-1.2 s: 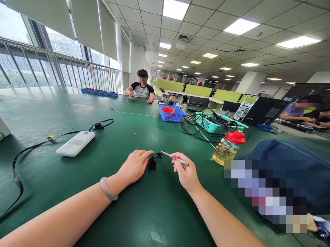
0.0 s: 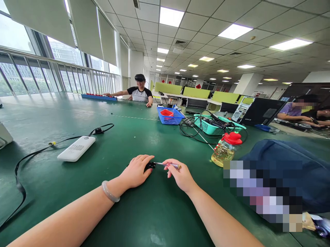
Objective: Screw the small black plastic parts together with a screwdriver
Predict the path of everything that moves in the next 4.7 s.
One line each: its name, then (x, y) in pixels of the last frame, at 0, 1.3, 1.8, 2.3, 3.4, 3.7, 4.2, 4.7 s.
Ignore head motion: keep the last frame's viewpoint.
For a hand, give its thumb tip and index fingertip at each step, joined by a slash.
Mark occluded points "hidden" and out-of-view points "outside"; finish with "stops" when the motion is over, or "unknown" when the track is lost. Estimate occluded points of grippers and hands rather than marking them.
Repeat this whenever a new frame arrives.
black plastic housing: (150, 165) (77, 168) (71, 172) (71, 172) (71, 172) (71, 172) (79, 169) (73, 168)
small black plastic insert: (153, 165) (85, 164) (71, 159) hidden hidden hidden hidden hidden
left hand: (151, 168)/(154, 158) (82, 165)/(86, 163) (66, 159)/(68, 157) unknown

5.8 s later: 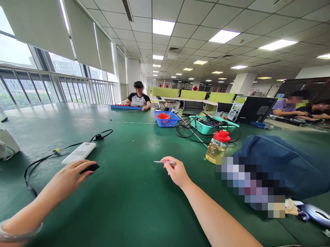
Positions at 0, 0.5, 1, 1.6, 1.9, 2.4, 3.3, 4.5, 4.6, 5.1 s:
slim silver screwdriver: (165, 163) (156, 171) (165, 166) (161, 170) (160, 173) (155, 182) (155, 178) (158, 176) (159, 176) (161, 171)
black plastic housing: (91, 168) (150, 155) (149, 162) stops
left hand: (94, 169)/(97, 163) (148, 157)/(155, 148) (152, 165)/(156, 153) (151, 168)/(156, 155) (151, 168)/(156, 155) (150, 168)/(156, 154) (151, 164)/(151, 158) (152, 166)/(152, 161) stops
right hand: (164, 160)/(161, 163) (153, 170)/(153, 172) (160, 163)/(160, 168) (157, 169)/(156, 172) (156, 171)/(155, 174) (151, 179)/(154, 183) (150, 182)/(150, 177) (155, 174)/(152, 176) (156, 173)/(152, 175) (158, 169)/(154, 171)

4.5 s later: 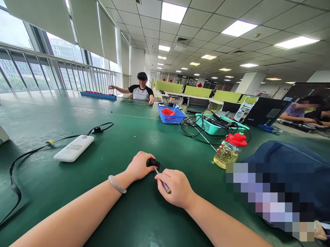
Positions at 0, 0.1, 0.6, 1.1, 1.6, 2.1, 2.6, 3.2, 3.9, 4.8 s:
slim silver screwdriver: (163, 182) (164, 181) (167, 177) (165, 179) (164, 180) stops
right hand: (160, 179)/(156, 181) (161, 178)/(156, 180) (164, 173)/(159, 176) (163, 177)/(159, 179) (161, 178)/(158, 180) (159, 181)/(158, 183) (157, 182)/(156, 182) (159, 180)/(157, 182) (160, 181)/(158, 184) (161, 178)/(159, 181)

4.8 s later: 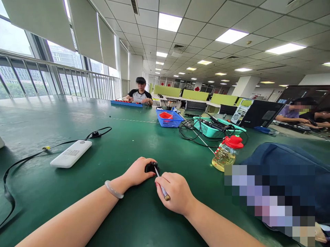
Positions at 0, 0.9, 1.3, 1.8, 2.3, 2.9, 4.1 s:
slim silver screwdriver: (162, 185) (172, 169) (172, 168) (175, 167) (173, 170) (169, 177) (169, 175)
left hand: (153, 173)/(157, 163) (154, 173)/(159, 162) (155, 175)/(158, 165) (155, 176)/(159, 166) (155, 176)/(159, 166) (155, 179)/(159, 166) (158, 179)/(160, 170)
right hand: (159, 183)/(158, 185) (168, 167)/(164, 168) (170, 165)/(167, 168) (174, 163)/(170, 169) (171, 166)/(169, 172) (167, 174)/(165, 180) (166, 173)/(166, 177)

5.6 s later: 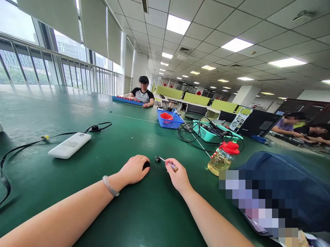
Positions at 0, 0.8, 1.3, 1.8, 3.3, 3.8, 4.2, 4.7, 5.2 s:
black plastic housing: (146, 165) (148, 168) (139, 167) (70, 170) hidden (57, 170) (57, 174) (57, 173) (57, 176)
left hand: (149, 168)/(150, 165) (150, 171)/(151, 167) (140, 167)/(139, 166) (80, 164)/(80, 161) unknown

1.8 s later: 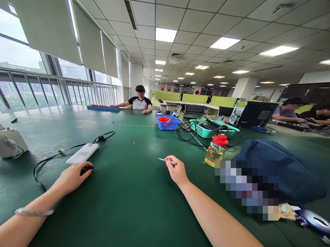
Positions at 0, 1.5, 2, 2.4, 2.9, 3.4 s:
black plastic housing: (87, 169) hidden (77, 172) (77, 174) (78, 174) (80, 171)

